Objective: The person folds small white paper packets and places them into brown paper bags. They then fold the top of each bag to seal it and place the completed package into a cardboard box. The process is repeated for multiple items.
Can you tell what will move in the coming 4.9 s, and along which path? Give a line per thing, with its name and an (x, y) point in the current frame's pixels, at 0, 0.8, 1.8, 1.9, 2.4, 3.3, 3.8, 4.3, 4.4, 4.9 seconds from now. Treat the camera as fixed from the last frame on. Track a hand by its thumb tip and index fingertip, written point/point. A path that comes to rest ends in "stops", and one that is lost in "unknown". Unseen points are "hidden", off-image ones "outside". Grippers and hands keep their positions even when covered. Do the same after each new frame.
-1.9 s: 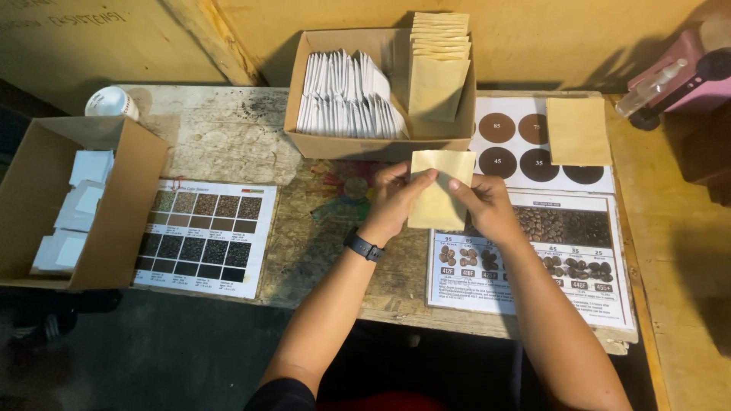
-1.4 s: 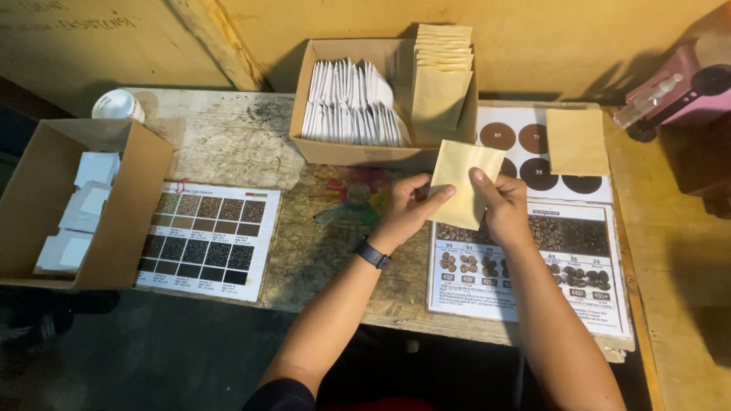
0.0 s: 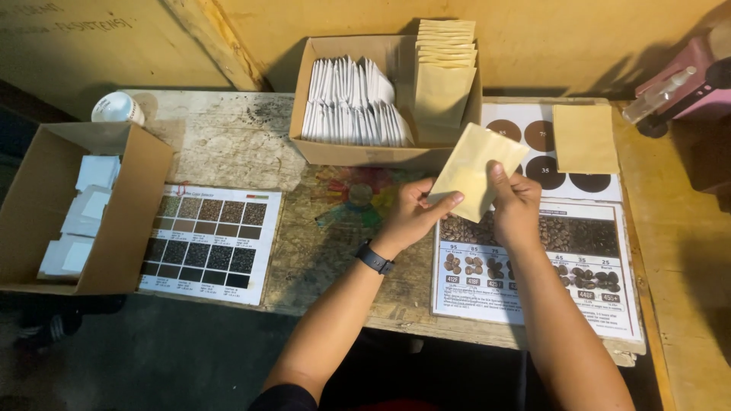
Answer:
brown paper bag: (477, 172) (462, 164) (458, 186) stops
left hand: (467, 194)/(461, 198) (456, 184)/(450, 198) (455, 177)/(450, 192) (447, 180)/(442, 195) (450, 179)/(445, 196) (453, 176)/(446, 195) (454, 177)/(447, 194) (450, 181)/(443, 197) stops
right hand: (496, 167)/(479, 180) (444, 187)/(445, 204) (456, 187)/(456, 209) stops

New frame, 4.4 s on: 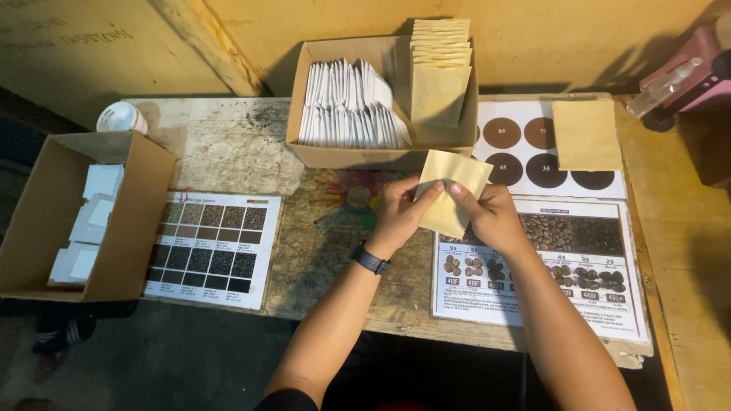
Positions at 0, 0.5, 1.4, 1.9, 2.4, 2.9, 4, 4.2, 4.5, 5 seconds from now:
brown paper bag: (451, 192) (452, 191) (450, 192) (451, 171) (466, 155) (467, 156) (450, 193) (450, 192) (468, 182) (471, 167)
left hand: (442, 185)/(438, 202) (443, 184)/(439, 197) (442, 183)/(439, 191) (449, 177)/(444, 181) (445, 183)/(443, 186) (441, 184)/(438, 188) (448, 185)/(441, 191) (446, 182)/(439, 188) (456, 191)/(451, 197) (448, 188)/(440, 199)
right hand: (453, 189)/(452, 211) (453, 187)/(451, 210) (453, 177)/(447, 194) (447, 187)/(443, 193) (455, 178)/(452, 188) (447, 179)/(448, 199) (445, 189)/(444, 193) (442, 197)/(442, 209) (457, 185)/(457, 199) (452, 181)/(453, 201)

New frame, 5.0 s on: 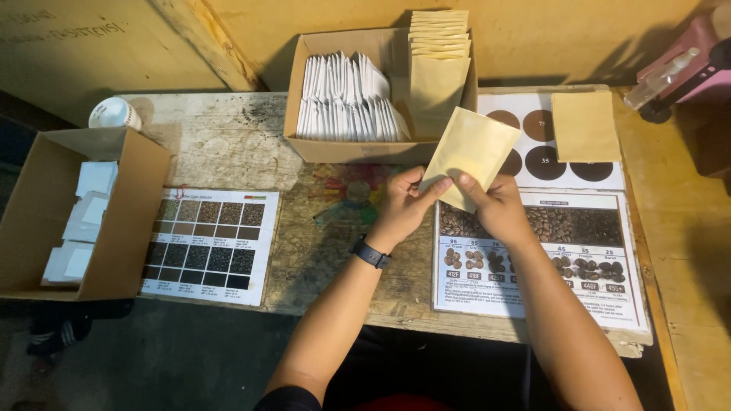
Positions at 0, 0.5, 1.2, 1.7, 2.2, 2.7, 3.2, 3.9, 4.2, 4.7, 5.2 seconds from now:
brown paper bag: (469, 159) (471, 164) (453, 182) (446, 186) (465, 169) (464, 153) (461, 158) (459, 186) (453, 188) (459, 176) (458, 175)
left hand: (447, 180)/(439, 192) (456, 183)/(444, 192) (446, 176)/(439, 179) (435, 171)/(428, 179) (459, 183)/(449, 191) (454, 183)/(446, 192) (454, 174)/(453, 189) (458, 181)/(450, 192) (452, 184)/(445, 187) (451, 184)/(447, 183) (452, 182)/(448, 179)
right hand: (451, 174)/(451, 193) (470, 166)/(467, 178) (456, 180)/(451, 178) (449, 174)/(445, 176) (453, 169)/(455, 182) (448, 173)/(448, 195) (439, 184)/(442, 206) (453, 176)/(456, 202) (453, 181)/(452, 203) (457, 180)/(455, 181) (471, 175)/(469, 172)

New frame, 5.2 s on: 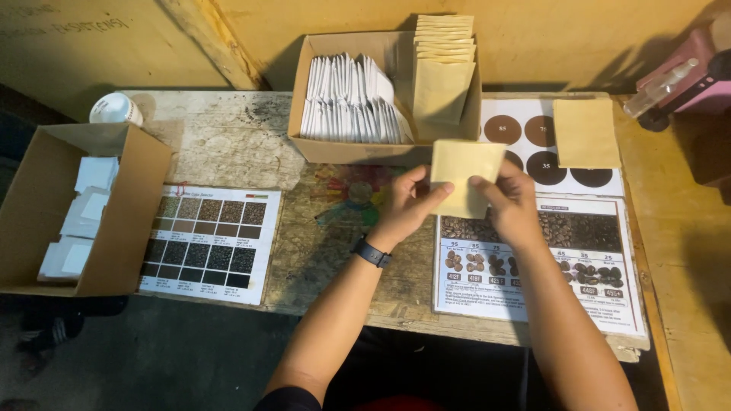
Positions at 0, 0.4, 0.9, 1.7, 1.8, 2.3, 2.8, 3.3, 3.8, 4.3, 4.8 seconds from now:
brown paper bag: (465, 178) (463, 157) (509, 155) (438, 96) (442, 98) (433, 94) (439, 94) stops
left hand: (457, 185)/(453, 182) (450, 181)/(443, 182) (452, 196)/(452, 193) (448, 188)/(447, 187) (447, 187)/(446, 185) (448, 186)/(446, 186) (447, 185)/(445, 185) (441, 182)/(432, 189) (444, 187)/(434, 194) (441, 191)/(432, 196) (441, 193)/(430, 196)
right hand: (475, 178)/(473, 176) (447, 188)/(451, 182) (512, 162)/(525, 144) (458, 92)/(464, 83) (460, 94)/(460, 78) (452, 81)/(450, 66) (430, 96)/(424, 89) (380, 91)/(373, 84) (380, 97)/(386, 89) (382, 92)/(380, 84) (387, 94)/(381, 85)

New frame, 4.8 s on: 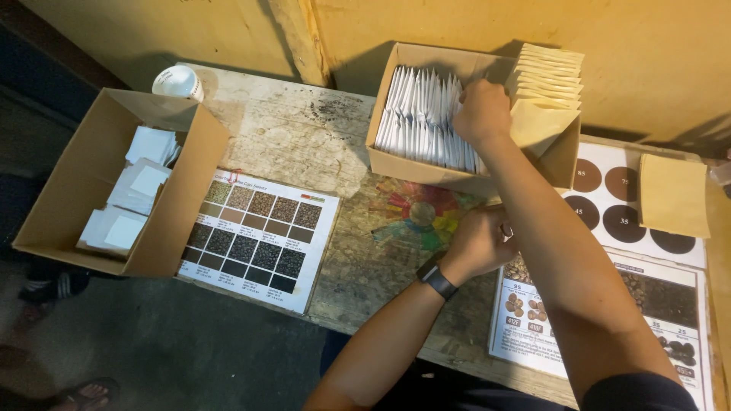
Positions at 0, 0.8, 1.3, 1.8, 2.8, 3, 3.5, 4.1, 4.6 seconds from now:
small white paper packet: hidden (540, 164) (550, 239) (543, 258) (560, 244) (569, 240) (567, 247) (557, 250) (562, 250)
left hand: (524, 236)/(509, 235) (508, 202)/(526, 211) (527, 226)/(523, 221) (532, 231)/(536, 230) (545, 237)/(542, 225) (540, 236)/(540, 223) (538, 237)/(537, 228) (548, 244)/(545, 232) (549, 242)/(543, 238)
right hand: (468, 116)/(462, 105) (575, 157)/(586, 146) (541, 247)/(541, 233) (538, 264)/(533, 258) (555, 240)/(554, 232) (564, 235)/(564, 227) (563, 236)/(565, 232) (556, 244)/(561, 237) (551, 246)/(551, 237)

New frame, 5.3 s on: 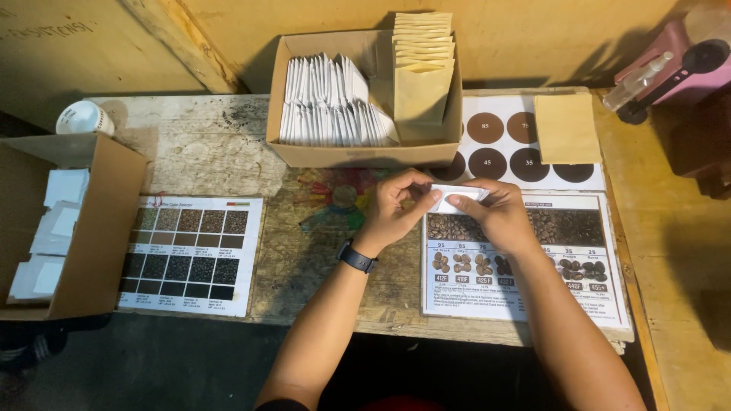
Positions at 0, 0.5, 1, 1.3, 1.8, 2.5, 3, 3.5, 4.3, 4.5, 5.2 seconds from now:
small white paper packet: (457, 199) (467, 191) (466, 191) (466, 189) (454, 187) (455, 184) (450, 195) (444, 207) (448, 189) stops
left hand: (441, 194)/(436, 190) (443, 200)/(438, 197) (444, 203)/(436, 199) (445, 205)/(437, 203) (437, 191)/(432, 192) (447, 201)/(443, 199) (441, 197)/(433, 195) (434, 189)/(432, 185) (429, 182)/(426, 180) (427, 182)/(425, 176) (441, 197)/(432, 195)
right hand: (443, 200)/(446, 191) (464, 187)/(467, 179) (463, 185)/(465, 174) (463, 183)/(466, 174) (447, 194)/(449, 178) (468, 181)/(465, 175) (450, 190)/(447, 192) (453, 195)/(451, 197) (445, 192)/(443, 186) (444, 195)/(443, 187) (448, 187)/(447, 182)

